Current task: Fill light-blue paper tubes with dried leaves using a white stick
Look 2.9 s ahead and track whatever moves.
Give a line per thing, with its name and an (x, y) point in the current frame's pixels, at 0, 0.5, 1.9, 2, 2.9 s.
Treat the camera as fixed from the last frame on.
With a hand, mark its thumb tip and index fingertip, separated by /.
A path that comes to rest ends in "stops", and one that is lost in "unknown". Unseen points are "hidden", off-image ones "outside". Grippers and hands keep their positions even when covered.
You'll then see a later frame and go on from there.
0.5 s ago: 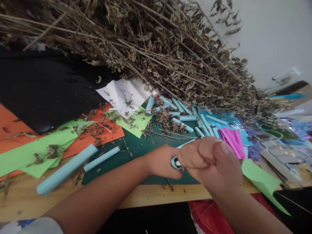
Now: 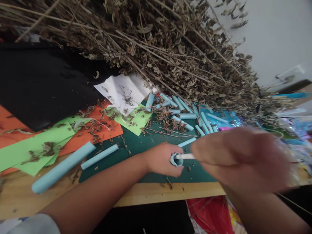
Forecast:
white stick: (188, 156) hidden (189, 160) (190, 160) (188, 142)
right hand: (223, 131)/(229, 159) (237, 144)/(229, 167) (176, 155)/(179, 157) (177, 156)/(177, 158) (176, 164)/(174, 162)

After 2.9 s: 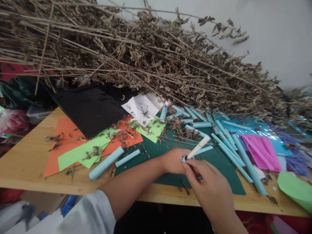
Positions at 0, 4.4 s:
left hand: (193, 173)/(189, 168) (193, 173)/(196, 167)
right hand: (186, 164)/(185, 164) (209, 149)/(204, 165)

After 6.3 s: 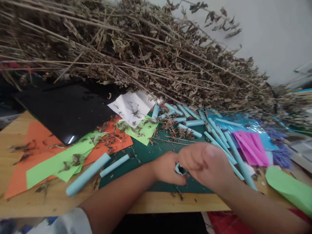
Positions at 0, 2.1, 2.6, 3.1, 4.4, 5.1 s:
wide light-blue paper tube: (179, 169) (181, 171) (179, 166) (182, 175) (169, 152) (171, 152)
white stick: hidden hidden (184, 176) hidden hidden (181, 152)
left hand: (186, 176)/(188, 173) (185, 177)/(194, 173) (185, 177)/(187, 174) (189, 184)/(184, 180) (163, 133)/(171, 136) (170, 134)/(176, 133)
right hand: (211, 153)/(218, 175) (203, 154)/(200, 173) (224, 159)/(214, 179) unknown

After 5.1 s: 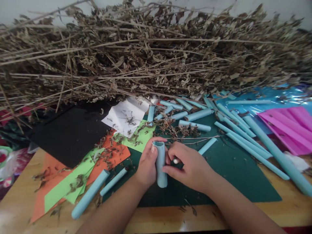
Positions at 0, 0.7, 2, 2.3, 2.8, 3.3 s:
wide light-blue paper tube: (161, 164) (161, 158) (160, 143) (175, 162) (178, 155) (177, 159)
white stick: (176, 161) hidden (180, 153) (228, 153) (207, 134) (198, 136)
left hand: (154, 145)/(165, 141) (165, 154)/(163, 139) (166, 151)/(166, 142) (175, 166)/(181, 152) (177, 166)/(183, 140) (177, 172)/(180, 152)
right hand: (164, 169)/(169, 164) (165, 161)/(170, 161) (169, 153)/(169, 145) (208, 151)/(209, 155) (182, 154)/(172, 144) (180, 153)/(175, 153)

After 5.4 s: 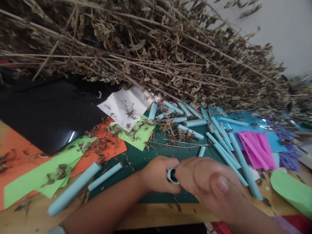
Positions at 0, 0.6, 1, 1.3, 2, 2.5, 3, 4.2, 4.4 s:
wide light-blue paper tube: (173, 175) (172, 171) (176, 174) (177, 187) (168, 148) (157, 159) stops
small clump of dried leaves: (169, 131) (169, 131) (169, 131) (169, 131) (169, 131) (183, 130) (182, 134) (176, 133) (173, 130)
left hand: (183, 188)/(178, 180) (182, 186)/(181, 178) (182, 180)/(175, 177) (185, 187)/(177, 185) (174, 151)/(167, 149) (170, 166)/(166, 149) (188, 146)/(186, 126) (177, 139)/(177, 135) (172, 134)/(173, 130)

